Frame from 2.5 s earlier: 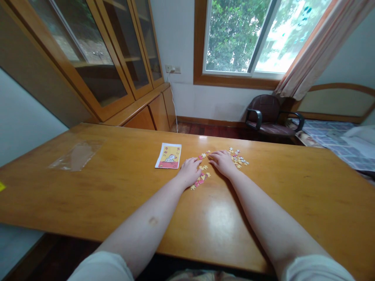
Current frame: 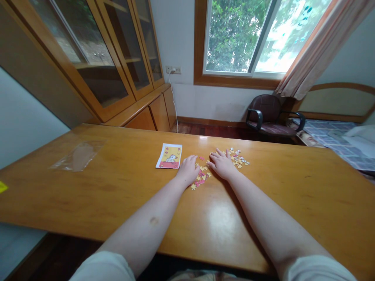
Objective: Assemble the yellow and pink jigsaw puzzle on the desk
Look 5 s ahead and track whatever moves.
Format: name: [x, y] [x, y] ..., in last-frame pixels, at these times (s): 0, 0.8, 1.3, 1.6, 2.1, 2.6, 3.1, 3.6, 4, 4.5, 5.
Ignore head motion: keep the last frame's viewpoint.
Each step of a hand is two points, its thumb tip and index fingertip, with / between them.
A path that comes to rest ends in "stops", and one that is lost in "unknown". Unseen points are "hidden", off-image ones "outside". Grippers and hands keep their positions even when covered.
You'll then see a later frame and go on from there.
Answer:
cluster of yellow, pink and white puzzle pieces: [238, 158] [238, 158] [228, 153] [221, 151] [212, 151] [203, 151] [208, 151] stops
left hand: [197, 165]/[197, 157] [196, 165]/[196, 157] [197, 166]/[196, 157] [197, 167]/[197, 158] [205, 171]/[207, 161] [212, 181]/[214, 167] [203, 169]/[205, 159] [194, 167]/[200, 163] [203, 182]/[202, 167] [206, 177]/[205, 163] [196, 176]/[199, 179]
right hand: [207, 162]/[207, 155] [227, 156]/[236, 146] [225, 158]/[232, 144] [220, 158]/[222, 144] [211, 155]/[210, 147] [203, 153]/[201, 147] [214, 161]/[215, 148] [209, 186]/[207, 168] [207, 199]/[203, 173] [214, 185]/[211, 170] [216, 180]/[214, 177]

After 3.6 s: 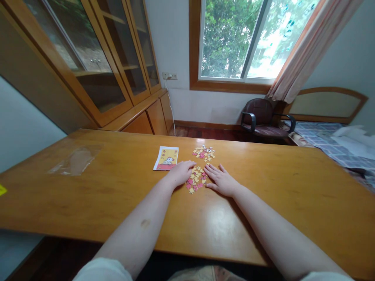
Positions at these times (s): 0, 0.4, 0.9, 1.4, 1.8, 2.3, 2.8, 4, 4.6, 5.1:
cluster of yellow and pink puzzle pieces: [197, 179] [199, 177] [200, 175] [198, 175] [197, 175] [199, 175] [201, 172] stops
left hand: [191, 168]/[196, 164] [199, 182]/[198, 168] [202, 177]/[201, 164] [192, 177]/[195, 179] [190, 172]/[193, 171] [194, 181]/[195, 181] [196, 179]/[196, 179] [188, 177]/[194, 180] [189, 183]/[193, 187] [189, 180]/[193, 182]
right hand: [205, 186]/[202, 169] [203, 198]/[199, 174] [209, 185]/[206, 171] [211, 180]/[209, 177] [207, 195]/[203, 191] [203, 197]/[197, 180] [203, 201]/[197, 187] [201, 205]/[195, 189] [205, 187]/[203, 176] [216, 172]/[213, 170]

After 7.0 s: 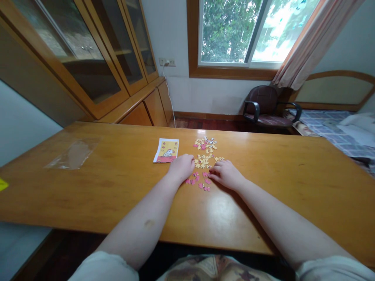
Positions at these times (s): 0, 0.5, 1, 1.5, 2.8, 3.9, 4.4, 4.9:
left hand: [191, 160]/[192, 162] [195, 181]/[194, 177] [218, 194]/[206, 173] [221, 192]/[206, 171] [208, 212]/[202, 191] [217, 212]/[204, 191] [212, 201]/[203, 185] [213, 207]/[203, 192]
right hand: [209, 176]/[210, 174] [213, 172]/[211, 172] [218, 171]/[218, 172] [219, 169]/[218, 170] [217, 174]/[215, 173] [209, 186]/[204, 176] [216, 178]/[216, 176] [217, 187]/[217, 188]

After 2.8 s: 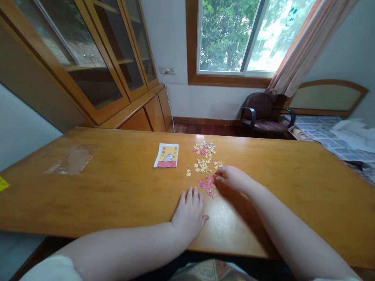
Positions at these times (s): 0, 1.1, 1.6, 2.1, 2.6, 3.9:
left hand: [208, 217]/[202, 195] [217, 216]/[204, 195] [213, 205]/[203, 190] [213, 212]/[203, 196] [213, 214]/[203, 197] [210, 211]/[205, 202]
right hand: [217, 178]/[215, 178] [209, 190]/[204, 181] [215, 183]/[215, 181] [217, 191]/[216, 192] [213, 190]/[212, 192] [212, 190]/[212, 191]

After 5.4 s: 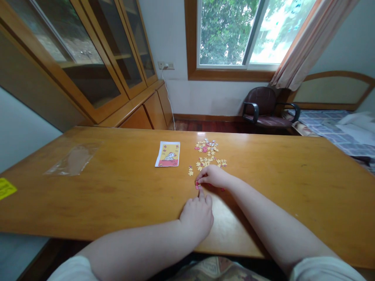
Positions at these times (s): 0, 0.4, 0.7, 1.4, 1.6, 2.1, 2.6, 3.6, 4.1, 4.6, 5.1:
pink puzzle piece: [197, 183] [197, 182] [197, 182] [197, 182] [198, 180] [224, 171] hidden hidden hidden hidden hidden
left hand: [208, 210]/[206, 201] [208, 210]/[206, 199] [207, 209]/[206, 201] [207, 206]/[206, 200] [205, 195]/[203, 193] [198, 182]/[197, 183] [198, 189]/[198, 184] [204, 189]/[209, 181] [197, 172]/[202, 171] [198, 174]/[203, 174] [206, 186]/[210, 187]
right hand: [198, 182]/[196, 183] [199, 182]/[197, 182] [199, 181]/[196, 181] [200, 181]/[198, 182] [200, 179]/[199, 180] [225, 169]/[224, 172] [226, 184]/[223, 185] [220, 181]/[216, 181] [223, 181]/[217, 182] [220, 185]/[219, 185] [219, 187]/[216, 187]

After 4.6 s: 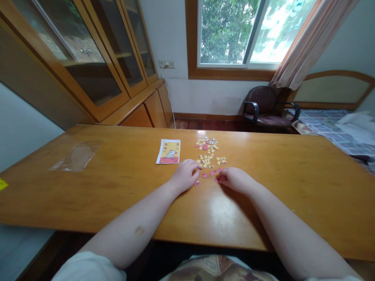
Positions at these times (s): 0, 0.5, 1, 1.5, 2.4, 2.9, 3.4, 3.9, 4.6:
left hand: [198, 170]/[203, 171] [206, 182]/[209, 183] [198, 183]/[197, 179] [195, 183]/[194, 181] [194, 184]/[192, 180] [204, 184]/[207, 176] [201, 174]/[206, 169] [196, 167]/[200, 169] [211, 183]/[213, 181]
right hand: [219, 181]/[218, 181] [219, 184]/[216, 183] [220, 183]/[218, 183] [220, 183]/[218, 183] [221, 183]/[219, 183] [226, 178]/[227, 177] [225, 175]/[224, 175] [230, 168]/[229, 169] [229, 168]/[228, 171]

